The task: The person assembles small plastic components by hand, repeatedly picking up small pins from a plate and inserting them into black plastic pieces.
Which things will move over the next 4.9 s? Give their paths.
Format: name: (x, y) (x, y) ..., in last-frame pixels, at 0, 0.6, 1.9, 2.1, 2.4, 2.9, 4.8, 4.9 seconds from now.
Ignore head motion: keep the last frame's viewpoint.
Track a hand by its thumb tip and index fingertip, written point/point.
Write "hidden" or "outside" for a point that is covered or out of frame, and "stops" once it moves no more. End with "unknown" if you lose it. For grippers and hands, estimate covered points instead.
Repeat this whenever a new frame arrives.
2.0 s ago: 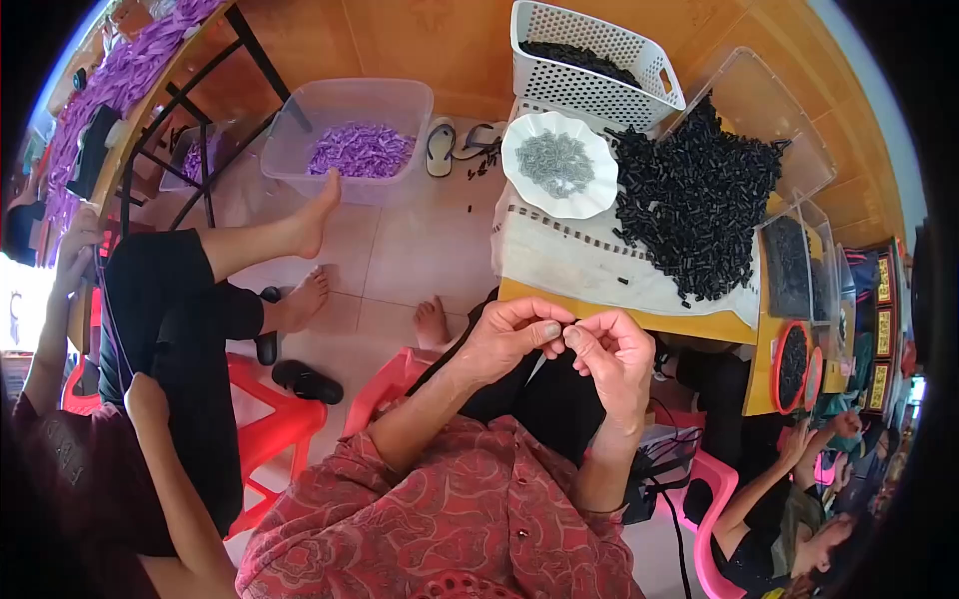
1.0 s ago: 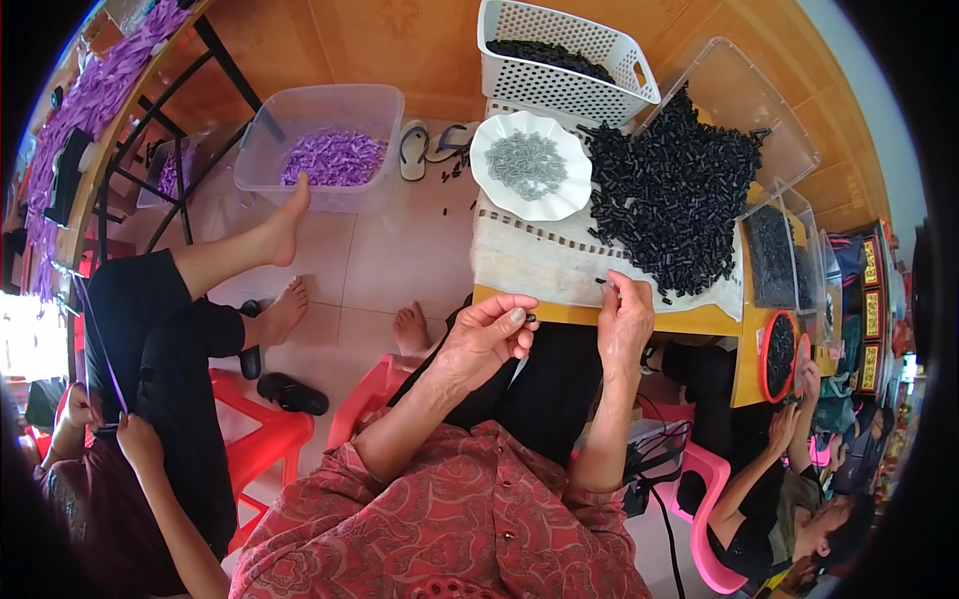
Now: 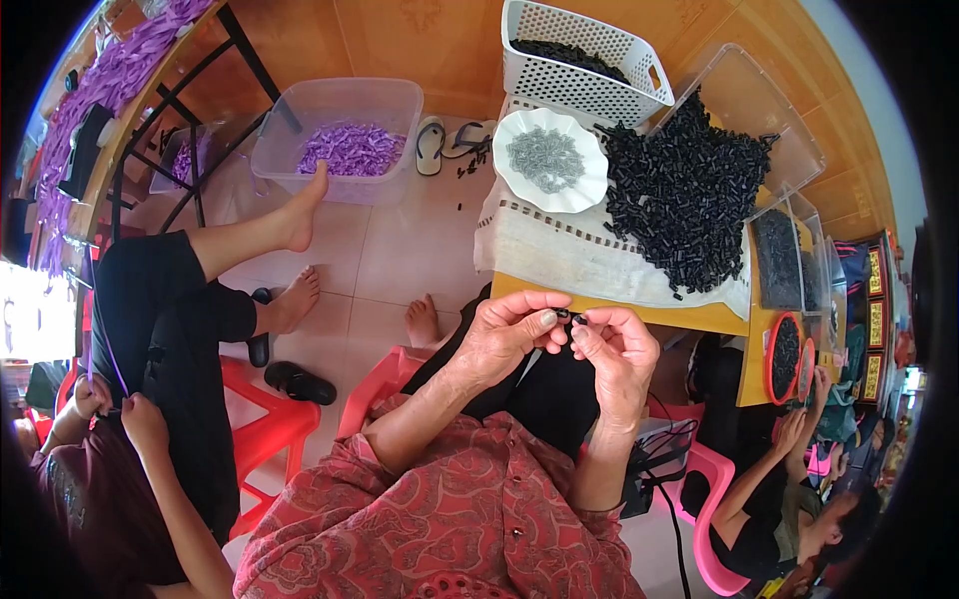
black plastic barrel piece: (562, 313) (568, 318) (570, 340) (568, 341) (568, 336) (565, 329) (569, 347) (569, 347)
small black plastic plunger: (580, 319) (579, 326) (572, 350) (570, 351) (569, 351) (569, 344) (567, 366) (567, 366)
left hand: (546, 317)/(564, 299) (551, 320)/(566, 307) (560, 343)/(574, 335) (557, 343)/(573, 337) (559, 340)/(571, 330) (555, 333)/(567, 320) (556, 348)/(571, 337) (556, 349)/(571, 338)
right hand: (579, 330)/(588, 316) (580, 338)/(589, 327) (582, 352)/(590, 347) (580, 352)/(588, 347) (576, 355)/(585, 347) (582, 351)/(592, 343) (580, 361)/(589, 349) (580, 362)/(589, 350)

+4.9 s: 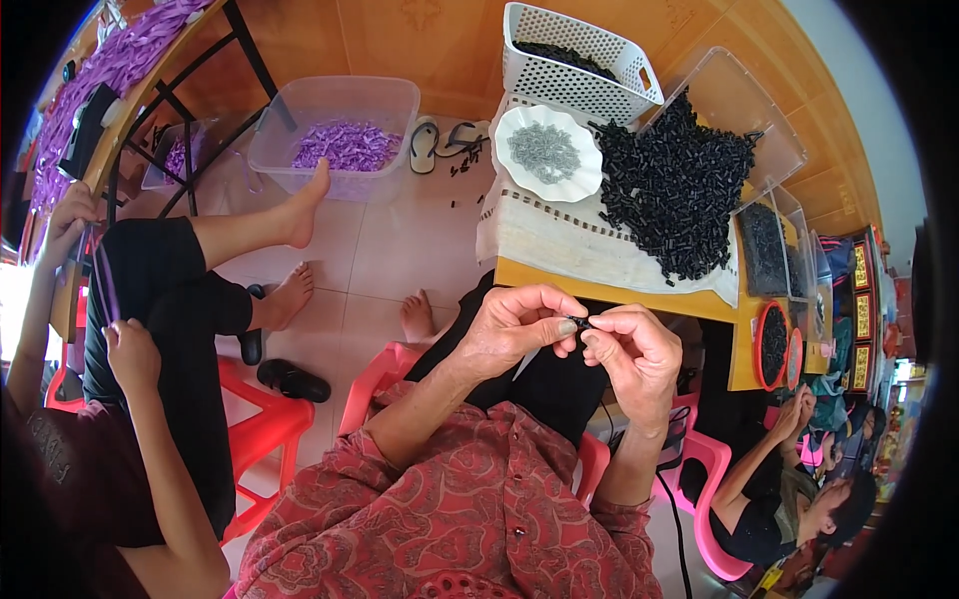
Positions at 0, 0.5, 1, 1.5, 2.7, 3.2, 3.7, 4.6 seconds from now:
black plastic barrel piece: (577, 320) (581, 325) (587, 338) (583, 337) (578, 324) (578, 316) (576, 322) (545, 287)
left hand: (565, 323)/(578, 313) (566, 327)/(579, 317) (576, 340)/(588, 331) (572, 336)/(586, 325) (567, 316)/(584, 303) (565, 327)/(582, 282) (569, 352)/(582, 296) (537, 278)/(548, 265)
right hand: (589, 334)/(597, 322) (590, 336)/(597, 330) (593, 346)/(608, 341) (587, 343)/(600, 337) (570, 341)/(593, 299) (572, 337)/(591, 304) (569, 339)/(590, 317) (562, 326)/(580, 294)

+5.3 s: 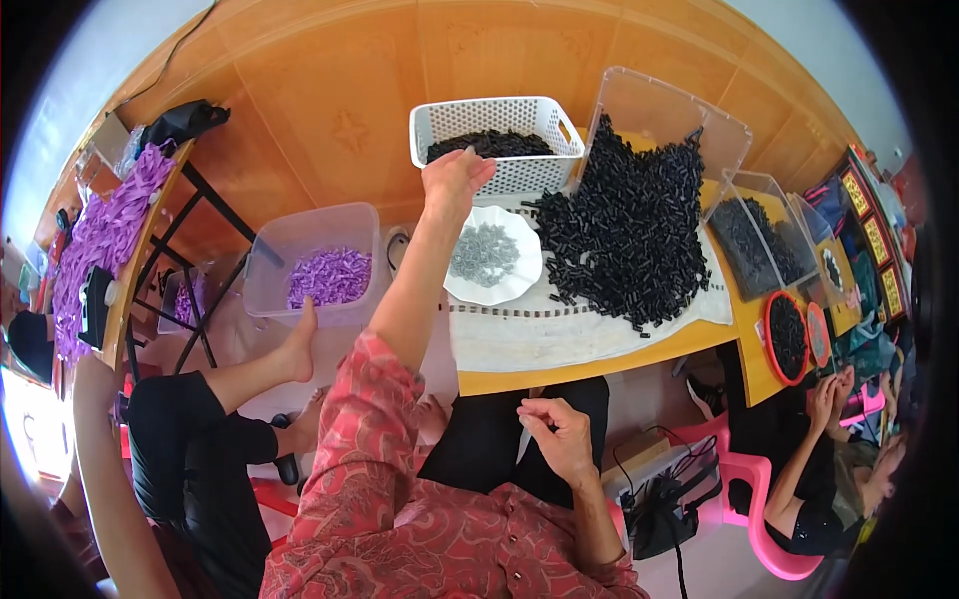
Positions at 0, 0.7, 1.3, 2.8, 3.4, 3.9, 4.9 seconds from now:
black plastic barrel piece: (644, 334) (644, 334) (641, 332) (507, 311) stops
left hand: (473, 152)/(478, 154) (485, 335)/(492, 324) (489, 368)/(493, 357) (506, 316)/(516, 304) (506, 320)/(515, 309) (508, 321)/(515, 308) (503, 314)/(511, 305)
right hand: (528, 418)/(528, 405) (630, 357)/(635, 348) (638, 341)/(646, 336) (543, 308)/(542, 301) (537, 290)/(525, 279) (520, 284)/(510, 274) (521, 282)/(515, 271)

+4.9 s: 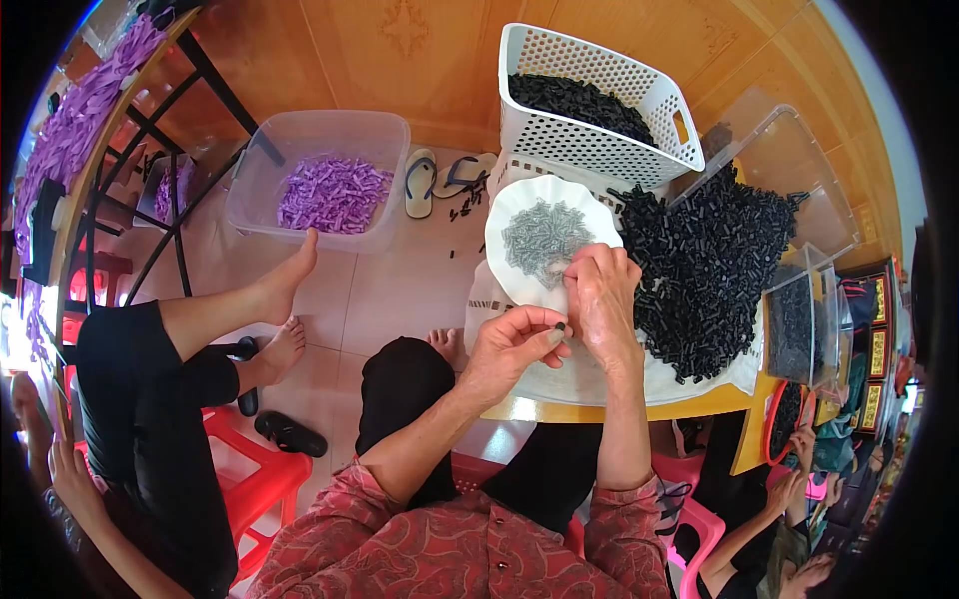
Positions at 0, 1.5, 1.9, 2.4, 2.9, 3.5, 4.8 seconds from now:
black plastic barrel piece: (560, 326) (570, 334) (574, 338) (579, 337) (566, 336) (578, 339) hidden
small metal spring pin: (565, 271) (580, 335) (584, 340) (587, 340) (583, 342) (585, 341) hidden
left hand: (554, 332)/(565, 321) (555, 333)/(573, 326) (556, 333)/(571, 324) (561, 344)/(571, 326) (561, 346)/(568, 314) (564, 350)/(580, 330) (570, 371)/(585, 362)
right hand: (578, 287)/(576, 274) (588, 341)/(592, 340) (594, 345)/(597, 345) (589, 350)/(592, 349) (592, 348)/(593, 348) (591, 346)/(594, 345) (587, 375)/(591, 376)

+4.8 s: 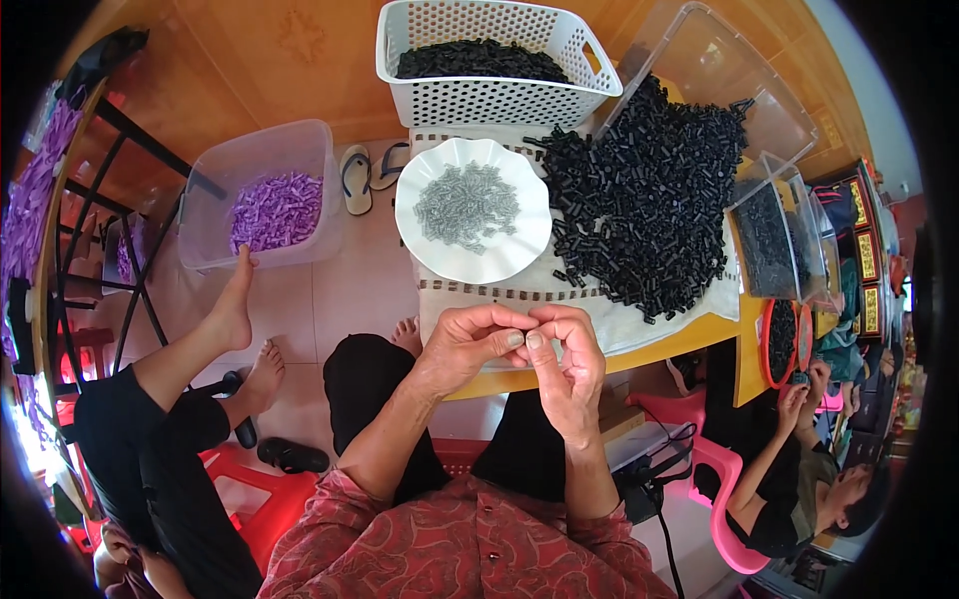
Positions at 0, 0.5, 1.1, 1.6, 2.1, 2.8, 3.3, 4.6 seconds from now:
small black plastic plunger: (577, 282) (577, 282) (573, 279) (575, 283) (545, 310) (547, 319) (549, 318) (532, 319)
right hand: (533, 336)/(540, 336) (567, 320)/(571, 316) (580, 287)/(581, 278) (578, 292)/(583, 287) (552, 319)/(558, 303) (547, 329)/(546, 307) (551, 323)/(556, 307) (538, 327)/(540, 318)

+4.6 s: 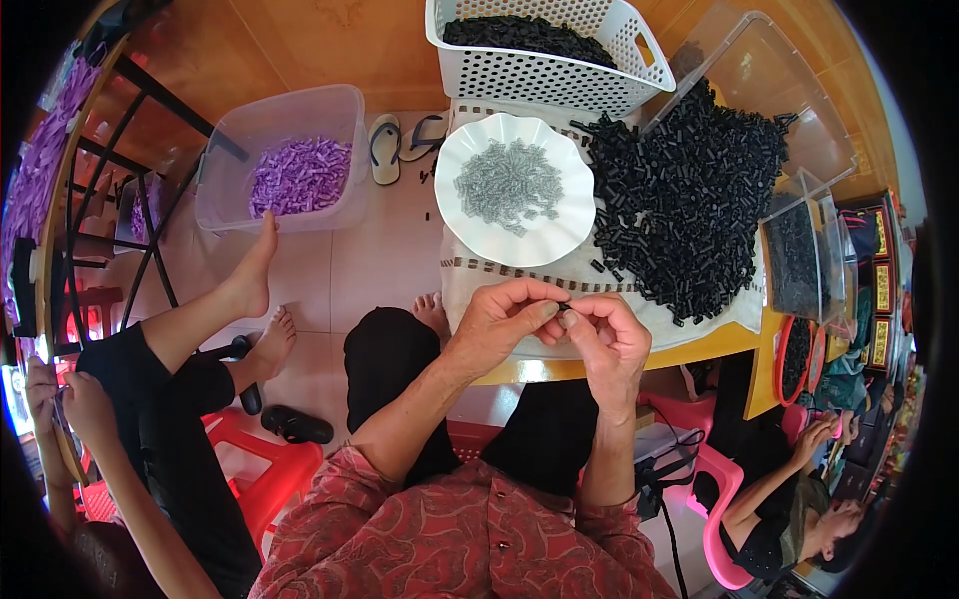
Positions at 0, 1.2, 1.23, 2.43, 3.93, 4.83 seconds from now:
right hand: (572, 318)/(575, 308) (576, 318)/(578, 308) (576, 318)/(578, 309) (573, 324)/(578, 310) (574, 324)/(583, 313) (564, 336)/(579, 325)

